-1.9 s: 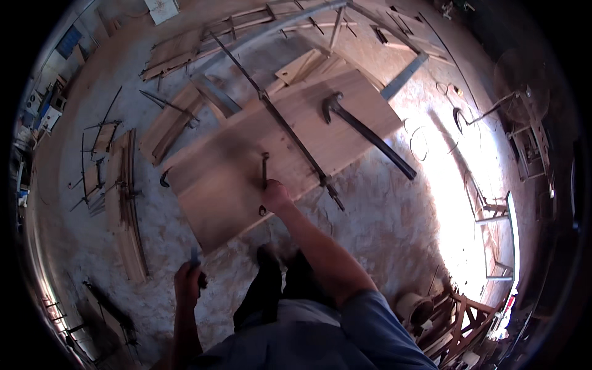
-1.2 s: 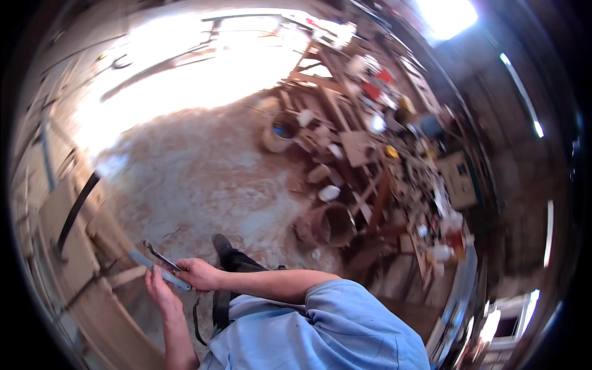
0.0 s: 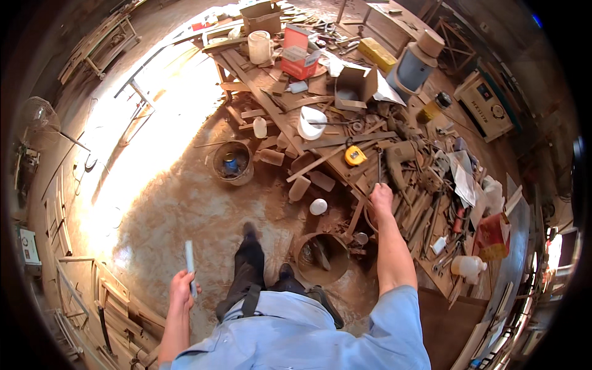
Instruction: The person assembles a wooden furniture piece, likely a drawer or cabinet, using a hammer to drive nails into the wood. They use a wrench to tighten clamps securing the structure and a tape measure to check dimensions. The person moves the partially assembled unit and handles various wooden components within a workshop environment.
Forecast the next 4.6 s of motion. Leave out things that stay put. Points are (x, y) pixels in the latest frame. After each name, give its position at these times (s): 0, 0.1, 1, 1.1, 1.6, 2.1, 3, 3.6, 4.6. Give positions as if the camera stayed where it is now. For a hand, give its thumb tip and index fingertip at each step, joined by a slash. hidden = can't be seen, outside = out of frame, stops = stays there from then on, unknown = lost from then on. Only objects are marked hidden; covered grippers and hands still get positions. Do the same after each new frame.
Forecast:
flat steel blade: (191, 266) (198, 241) (297, 115) (299, 113) (300, 108) hidden hidden hidden hidden
left hand: (192, 272)/(193, 270) (198, 246)/(200, 245) (288, 107)/(292, 104) (288, 103)/(293, 97) (159, 221)/(158, 220) (200, 344)/(203, 345) outside outside (137, 366)/(131, 365)
right hand: (378, 184)/(376, 189) (379, 179)/(380, 182) (344, 238)/(354, 236) (331, 245)/(339, 244) (314, 225)/(316, 221) (259, 240)/(261, 237) (157, 344)/(152, 335) (154, 349)/(153, 345) (147, 345)/(157, 349)

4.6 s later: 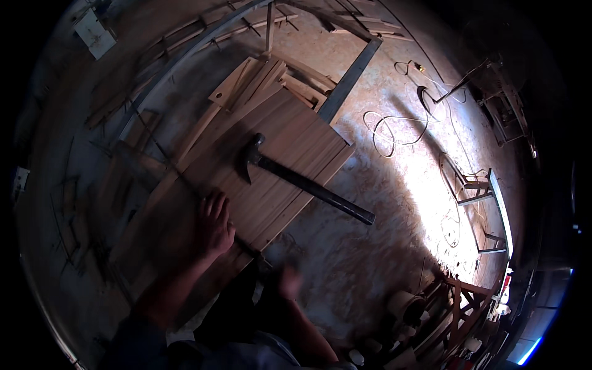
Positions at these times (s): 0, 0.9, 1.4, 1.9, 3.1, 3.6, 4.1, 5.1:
claw hammer: (305, 183) (289, 173) (317, 217) (322, 222) (383, 170) (414, 112) (419, 78) (398, 23)
glued wooden panel: (227, 199) (227, 199) (235, 203) (241, 198) (314, 143) (368, 83) (390, 47) (381, 1)
long bar clamp: (211, 211) (199, 209) (209, 211) (210, 208) (318, 160) hidden hidden outside
left hand: (230, 223)/(227, 201) (235, 218)/(227, 196) (168, 165)/(170, 169) (171, 165)/(177, 168) (247, 119)/(222, 134) (337, 40)/(324, 48) (378, 9)/(363, 13) outside
right hand: (285, 264)/(278, 275) (324, 212)/(337, 198) (307, 246)/(313, 253) (315, 213)/(306, 218) (382, 164)/(364, 171) (415, 104)/(401, 107) (421, 66)/(410, 69) (400, 16)/(393, 18)

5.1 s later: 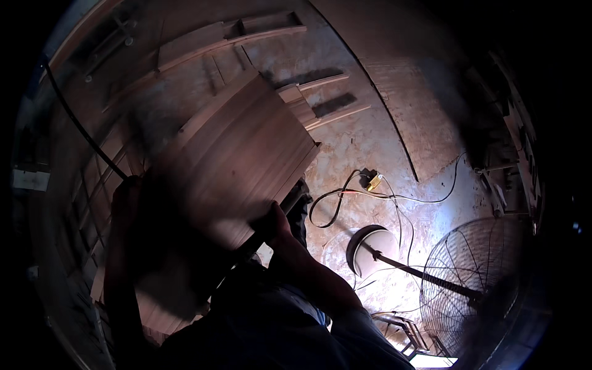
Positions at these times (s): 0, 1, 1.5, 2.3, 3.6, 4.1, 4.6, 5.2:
claw hammer: (270, 225) (298, 167) (296, 157) (290, 152) (290, 275) (220, 325) (214, 338) (210, 358)
glued wooden panel: (208, 194) (265, 130) (263, 126) (269, 122) (257, 124) stops
long bar clamp: (171, 217) (251, 135) (252, 132) (250, 128) (256, 122) stops
left hand: (137, 181)/(140, 183) (244, 108)/(241, 114) (244, 104)/(240, 111) (236, 105)/(240, 102) (169, 152)/(169, 151) (200, 142)/(197, 142) (290, 242)/(291, 236) (344, 345)/(343, 342)
right hand: (276, 203)/(262, 204) (308, 151)/(298, 153) (303, 143)/(294, 144) (299, 140)/(292, 146) (293, 269)/(286, 276) (230, 320)/(220, 320) (221, 338)/(215, 336) (214, 359)/(216, 358)

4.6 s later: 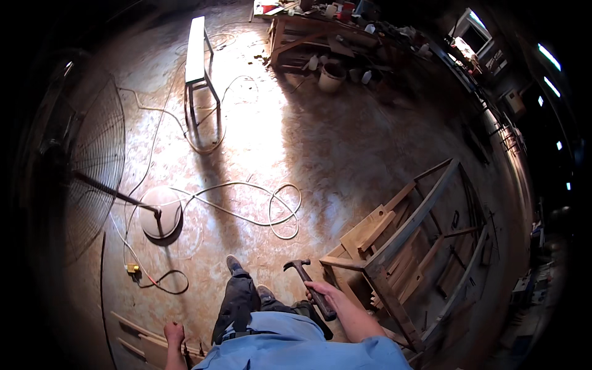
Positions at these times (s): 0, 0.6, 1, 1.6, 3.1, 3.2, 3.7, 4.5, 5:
claw hammer: (312, 288) (349, 255) (373, 186) (391, 108) (401, 45) (397, 40) hidden hidden hidden
left hand: (181, 326)/(180, 327) (208, 186)/(209, 187) (244, 149)/(246, 151) (284, 109)/(284, 112) (326, 69)/(325, 71) (330, 71)/(331, 71) (378, 78)/(375, 83) (396, 124)/(394, 127) (383, 146)/(381, 152)
right hand: (306, 283)/(308, 290) (348, 247)/(342, 252) (364, 208)/(358, 211) (388, 113)/(389, 117) (403, 53)/(405, 55) (400, 47)/(402, 50) (395, 45)/(397, 47) (355, 51)/(354, 53) (333, 68)/(332, 68)

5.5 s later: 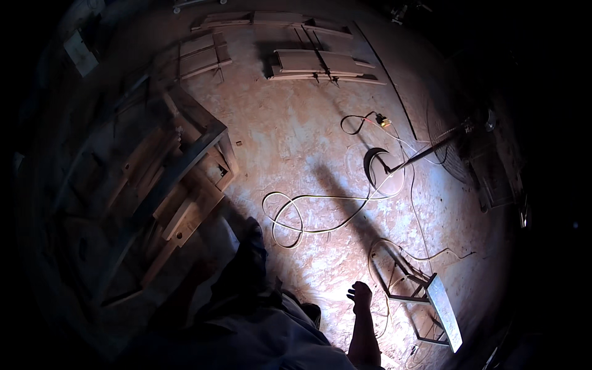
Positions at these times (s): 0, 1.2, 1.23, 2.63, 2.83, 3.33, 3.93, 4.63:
glued wooden panel: (316, 62) (316, 62) (316, 62) (316, 64) (318, 63) (320, 41) (336, 18) (336, 12)
long bar clamp: (321, 61) (321, 61) (321, 61) (323, 62) (324, 61) (332, 39) (339, 28) (337, 21)
left hand: (216, 266)/(217, 261) (275, 66)/(272, 69) (275, 65)/(272, 69) (279, 72)/(275, 76) (279, 71)/(277, 74) (291, 37)/(289, 41) (296, 10)/(295, 14) (273, 81)/(271, 86)
right hand: (355, 283)/(353, 283) (354, 93)/(353, 97) (354, 95)/(353, 98) (329, 85)/(331, 89) (332, 86)/(334, 89) (344, 62)/(346, 65) (357, 22)/(356, 22) (353, 5)/(350, 7)

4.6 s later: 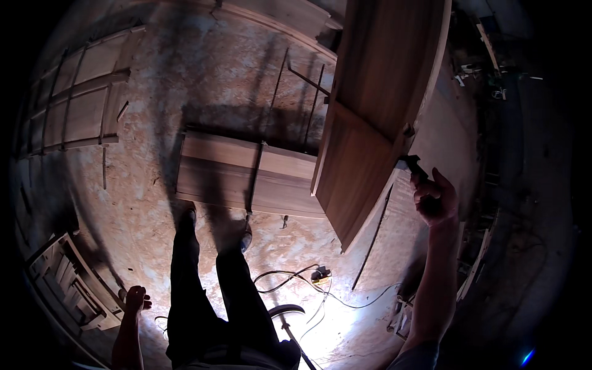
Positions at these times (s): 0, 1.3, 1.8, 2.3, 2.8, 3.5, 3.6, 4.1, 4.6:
glued wooden panel: (379, 102) (384, 110) (290, 142) (274, 198) (266, 193) (261, 184) (264, 185) (273, 189) (273, 189)
long bar clamp: (363, 125) (371, 130) (346, 167) (290, 196) (279, 189) (274, 184) stops
left hand: (141, 288)/(142, 287) (143, 281)/(141, 279) (173, 201)/(176, 181) (189, 220)/(190, 215) (201, 222)/(195, 213) (197, 211)/(198, 209) (196, 210)/(197, 211) (224, 278)/(229, 279) outside
right hand: (434, 166)/(419, 169) (433, 179)/(423, 178) (364, 230)/(363, 224) (279, 255)/(281, 246) (269, 242)/(269, 243) (265, 233)/(265, 234) (264, 232)/(265, 233) (254, 250)/(255, 242) outside

